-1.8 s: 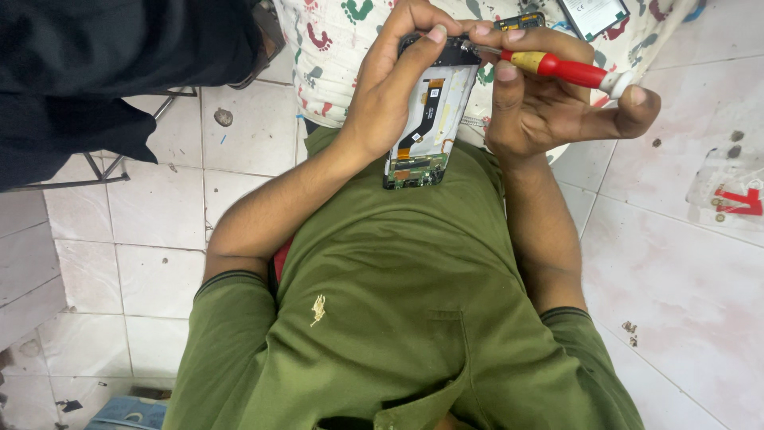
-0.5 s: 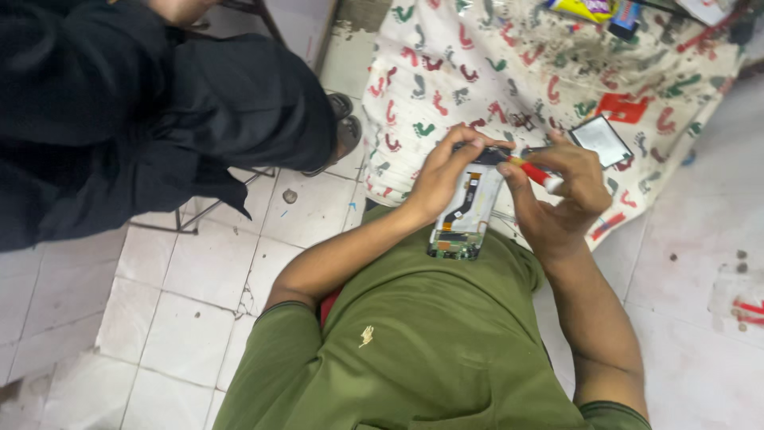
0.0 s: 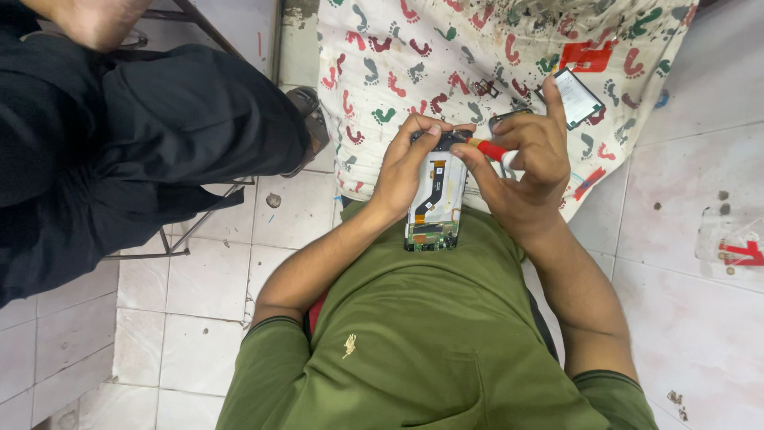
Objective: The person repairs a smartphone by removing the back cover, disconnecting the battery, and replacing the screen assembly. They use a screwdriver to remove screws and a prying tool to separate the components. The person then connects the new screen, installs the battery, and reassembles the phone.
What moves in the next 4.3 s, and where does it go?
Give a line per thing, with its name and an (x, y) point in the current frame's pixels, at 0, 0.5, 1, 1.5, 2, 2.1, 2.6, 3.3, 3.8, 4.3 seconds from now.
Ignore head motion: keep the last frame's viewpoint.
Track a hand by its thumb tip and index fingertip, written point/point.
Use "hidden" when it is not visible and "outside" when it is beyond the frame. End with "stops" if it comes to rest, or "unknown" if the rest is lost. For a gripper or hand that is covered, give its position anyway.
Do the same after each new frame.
opened smartphone with screen assembly: (438, 191) (437, 185) (439, 178) (439, 174) (441, 179) (438, 180) (437, 184) stops
red and yellow screwdriver: (489, 149) (481, 130) (512, 118) (549, 127) (524, 144) (514, 145) (509, 150) (495, 152) (489, 154) (482, 151)
left hand: (434, 128)/(447, 130) (430, 124)/(444, 126) (435, 120)/(442, 116) (438, 129)/(431, 105) (443, 140)/(437, 111) (438, 144)/(432, 115) (435, 150)/(430, 122) stops
right hand: (460, 146)/(511, 150) (468, 136)/(514, 131) (490, 130)/(563, 112) (529, 142)/(597, 107) (499, 148)/(579, 144) (489, 147)/(562, 147) (484, 153)/(555, 153) (471, 154)/(541, 155) (464, 156)/(525, 156) (463, 156)/(521, 153)

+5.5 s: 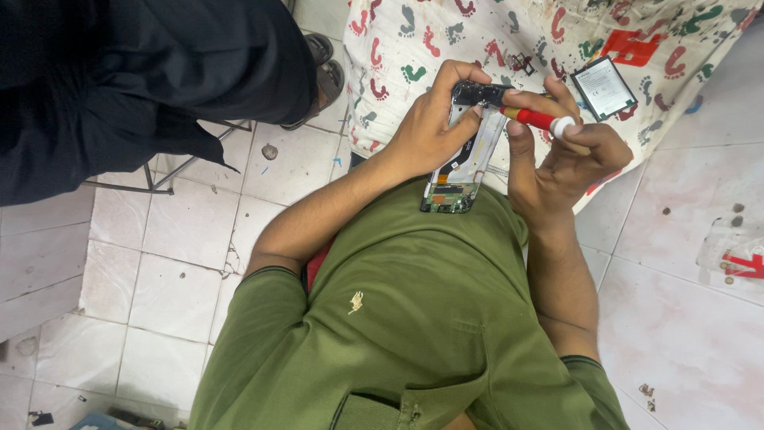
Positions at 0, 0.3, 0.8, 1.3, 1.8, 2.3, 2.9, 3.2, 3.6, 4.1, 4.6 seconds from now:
opened smartphone with screen assembly: (466, 148) (467, 150) (467, 149) (468, 149) (465, 147) (463, 147) (467, 146) (468, 146) (471, 146) (439, 140) (452, 123)
red and yellow screwdriver: (532, 118) (555, 117) (550, 114) (549, 113) (530, 114) (525, 108) (539, 110) (535, 111) (560, 99) (522, 132) hidden
left hand: (477, 110)/(478, 77) (477, 112)/(479, 78) (476, 113)/(480, 79) (479, 113)/(480, 78) (474, 109)/(475, 76) (475, 104)/(477, 65) (477, 103)/(476, 66) (478, 102)/(479, 65) (480, 103)/(484, 66) (428, 99)/(431, 76) (407, 136)/(414, 113)
right hand: (512, 119)/(570, 129) (530, 116)/(607, 124) (525, 114)/(597, 122) (522, 114)/(594, 122) (506, 114)/(575, 126) (505, 110)/(573, 120) (510, 107)/(574, 117) (508, 104)/(571, 114) (528, 96)/(602, 109) (514, 142)/(527, 109) (529, 134)/(529, 103)

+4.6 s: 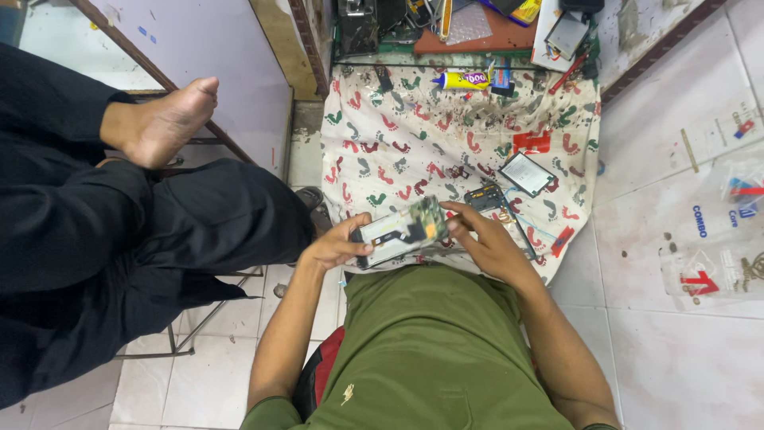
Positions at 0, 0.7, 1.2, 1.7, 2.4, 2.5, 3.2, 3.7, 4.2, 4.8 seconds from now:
opened smartphone with screen assembly: (400, 233) (428, 228) (419, 218) (412, 226) (399, 222) (400, 223) (402, 230) (388, 229) (390, 220) (408, 211)
phone battery with white label: (526, 174) (526, 174) (526, 174) (526, 174) (526, 174) (526, 174) (526, 174) (522, 182) (529, 188) (496, 236)
left hand: (371, 252)/(373, 233) (423, 229)/(423, 203) (414, 229)/(413, 207) (414, 228)/(405, 204) (405, 217)/(396, 197) (405, 216)/(397, 197) (399, 207)/(403, 197) (385, 211)/(385, 197) (385, 208)/(379, 192) (393, 214)/(378, 189)
right hand: (453, 226)/(448, 204) (449, 226)/(453, 197) (438, 237)/(450, 210) (433, 242)/(435, 223) (425, 256)/(422, 221) (424, 257)/(421, 219) (420, 257)/(418, 225) (513, 193)/(531, 171) (519, 198)/(534, 179) (498, 255)/(500, 223)

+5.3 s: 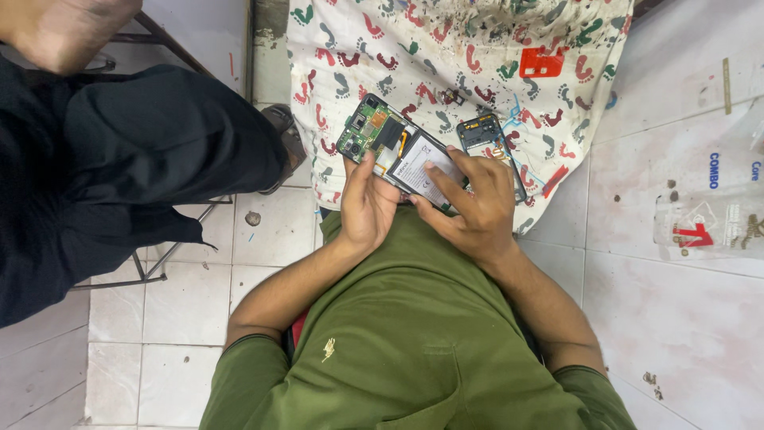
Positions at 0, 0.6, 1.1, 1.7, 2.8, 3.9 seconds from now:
left hand: (368, 155)/(370, 119) (395, 170)/(357, 126) (395, 168)/(358, 126) (402, 164)/(330, 114) (393, 149)/(358, 121) (409, 154)/(364, 118)

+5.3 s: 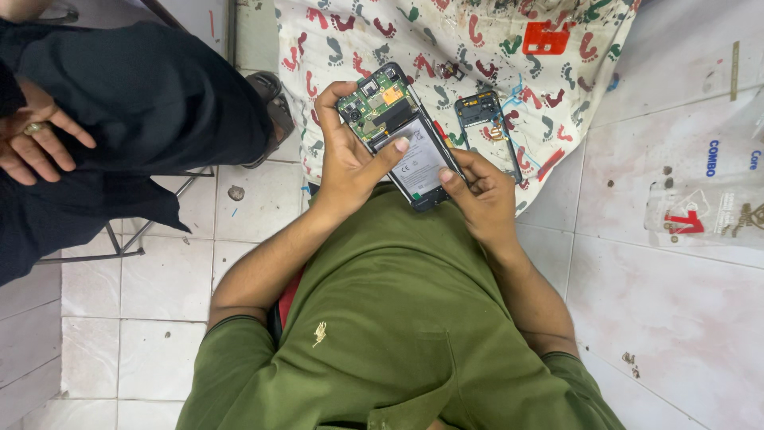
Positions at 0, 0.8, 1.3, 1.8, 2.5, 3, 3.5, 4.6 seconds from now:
opened smartphone with screen assembly: (400, 136) (396, 150) (398, 155) (403, 157) (410, 160) (410, 162) (414, 160) (410, 191)
phone battery with white label: (413, 156) (407, 169) (408, 178) (410, 182) (420, 185) (422, 186) (424, 184) (431, 209)
left hand: (400, 141)/(353, 86) (384, 129)/(359, 108) (391, 138)/(369, 116) (398, 152)/(377, 123) (409, 166)/(388, 127) (407, 164)/(386, 126) (413, 158)/(395, 119) (375, 197)/(412, 120)
right hand: (446, 173)/(441, 155) (426, 161)/(440, 130) (411, 151)/(421, 135) (416, 153)/(425, 142) (426, 153)/(441, 115) (421, 154)/(428, 119) (432, 150)/(436, 114) (442, 189)/(418, 177)

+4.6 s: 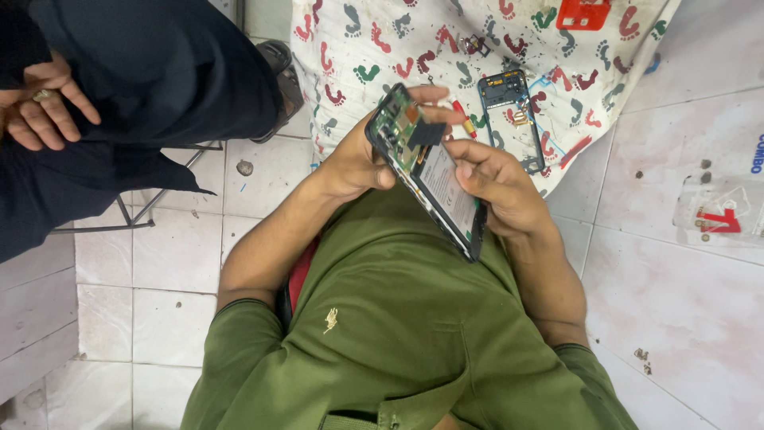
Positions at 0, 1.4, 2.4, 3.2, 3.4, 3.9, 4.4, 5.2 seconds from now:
opened smartphone with screen assembly: (427, 171) (411, 166) (410, 154) stops
left hand: (389, 180)/(432, 92) (398, 151)/(405, 142) (399, 134)/(408, 123) (399, 135)/(407, 120) (400, 135)/(406, 122) (402, 136)/(410, 120) (401, 132)/(408, 121) (395, 124)/(410, 107)
right hand: (462, 169)/(436, 155) (431, 170)/(426, 161) (443, 167)/(440, 158) (442, 170)/(440, 159) (442, 172)/(441, 158) (444, 173)/(442, 160) (444, 168)/(440, 156) (435, 157)/(432, 148)

